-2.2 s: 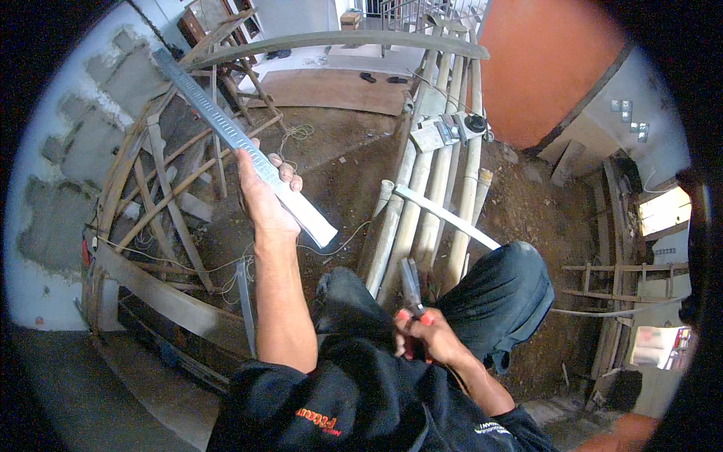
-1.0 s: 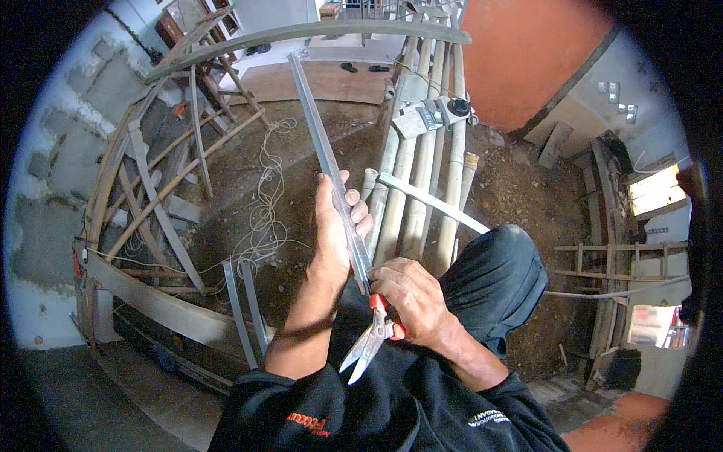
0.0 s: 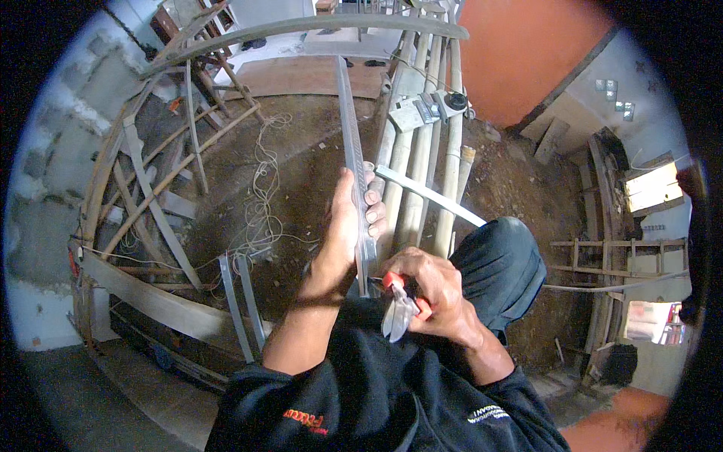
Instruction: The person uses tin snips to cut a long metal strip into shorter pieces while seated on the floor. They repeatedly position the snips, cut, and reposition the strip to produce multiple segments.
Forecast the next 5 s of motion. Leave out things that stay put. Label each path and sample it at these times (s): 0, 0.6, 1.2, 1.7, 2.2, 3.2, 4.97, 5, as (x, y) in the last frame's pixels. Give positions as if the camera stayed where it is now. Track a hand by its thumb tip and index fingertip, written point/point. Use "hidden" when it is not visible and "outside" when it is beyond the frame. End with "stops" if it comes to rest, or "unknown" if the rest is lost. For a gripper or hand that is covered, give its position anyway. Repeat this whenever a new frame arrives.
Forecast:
long silver metal channel strip: (355, 173) (357, 176) (270, 144) (221, 145) (219, 145) (239, 139) (405, 187) (406, 188)
red-handled tin snips: (402, 301) (438, 258) (395, 296) (372, 318) (374, 308) (382, 302) (372, 305) (372, 305)
left hand: (344, 166)/(370, 174) (342, 163)/(379, 165) (257, 152)/(292, 124) (220, 166)/(241, 134) (220, 164)/(250, 130) (225, 159)/(272, 129) (406, 201)/(412, 225) (406, 201)/(412, 225)
right hand: (392, 296)/(391, 274) (411, 274)/(410, 247) (391, 313)/(399, 295) (364, 332)/(374, 331) (360, 322)/(369, 324) (364, 312)/(373, 318) (396, 308)/(375, 283) (395, 306)/(376, 284)

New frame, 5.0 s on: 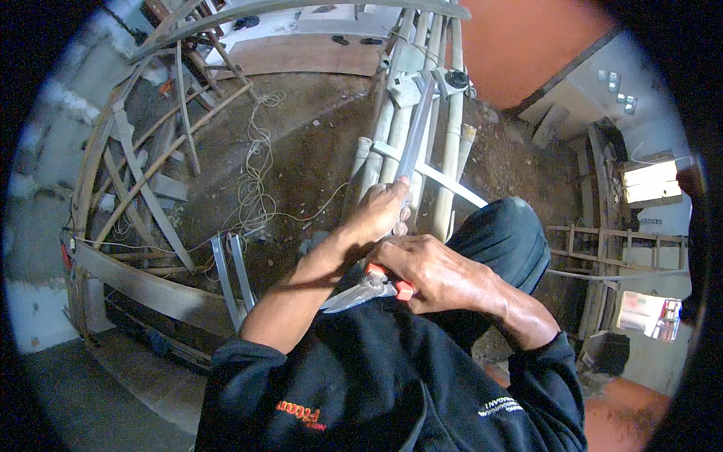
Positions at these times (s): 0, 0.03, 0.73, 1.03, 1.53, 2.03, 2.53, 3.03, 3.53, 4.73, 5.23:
long silver metal channel strip: (408, 162) (408, 163) (375, 177) (378, 178) (327, 177) (279, 142) (313, 136) (355, 129) (395, 140) (351, 112) (394, 97)
red-handled tin snips: (373, 287) (373, 288) (406, 229) (389, 230) (436, 209) (442, 235) (400, 292) (436, 289) (431, 256) (410, 269) (498, 161)
left hand: (407, 177)/(413, 202) (408, 177)/(413, 202) (370, 161)/(390, 181) (373, 167)/(391, 181) (327, 151)/(334, 161) (316, 141)/(304, 148) (355, 152)/(338, 151) (387, 154)/(376, 145) (406, 152)/(402, 155) (331, 134)/(368, 149) (339, 198)/(343, 196)
right hand: (398, 290)/(376, 264) (398, 289)/(378, 265) (391, 257)/(397, 222) (394, 252)/(388, 225) (403, 232)/(414, 225) (416, 229)/(425, 212) (396, 278)/(397, 246) (417, 279)/(419, 257) (417, 262)/(418, 243) (395, 274)/(401, 249) (458, 152)/(463, 161)

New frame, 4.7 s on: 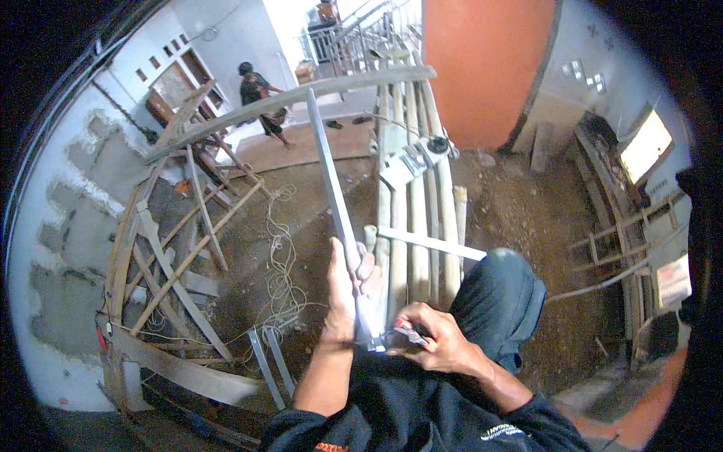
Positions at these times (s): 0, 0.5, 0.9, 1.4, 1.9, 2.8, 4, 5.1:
long silver metal channel strip: (341, 220) (376, 193) (402, 239) (281, 307) (220, 282) (242, 272) (243, 267) (246, 262)
red-handled tin snips: (413, 336) (468, 227) (479, 188) (388, 257) (398, 348) (390, 351) stops
left hand: (331, 240)/(362, 247) (349, 289)/(354, 286) (336, 322)/(328, 306) (324, 290)/(314, 267) (202, 278)/(224, 273) (244, 256)/(248, 265) (250, 249)/(257, 260) (254, 251)/(270, 256)
right hand: (403, 342)/(402, 322) (431, 232)/(439, 236) (447, 182)/(453, 186) (375, 242)/(378, 256) (387, 362)/(396, 354) (381, 366)/(391, 354) (385, 360)/(395, 359) (387, 357)/(393, 346)

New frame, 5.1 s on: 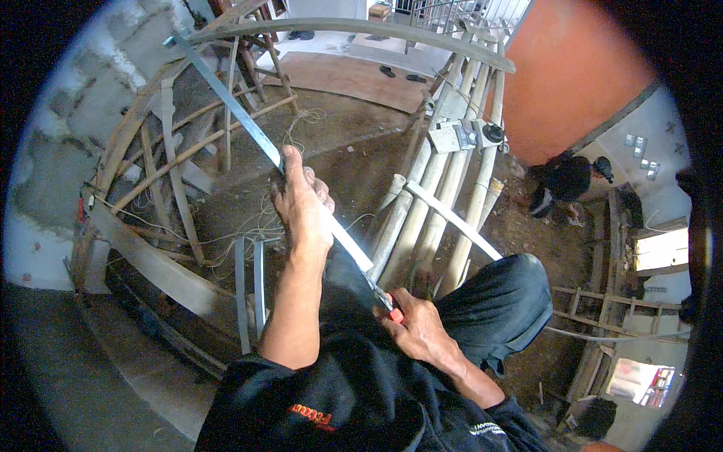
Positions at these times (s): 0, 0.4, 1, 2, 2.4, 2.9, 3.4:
long silver metal channel strip: (275, 156) (283, 162) (284, 165) (291, 162) (288, 156) (285, 153) (279, 160)
left hand: (291, 147)/(304, 160) (289, 156)/(307, 164) (283, 152)/(299, 158) (294, 150)/(310, 156) (294, 146)/(310, 152) (288, 148)/(303, 149) (272, 160)/(293, 154)

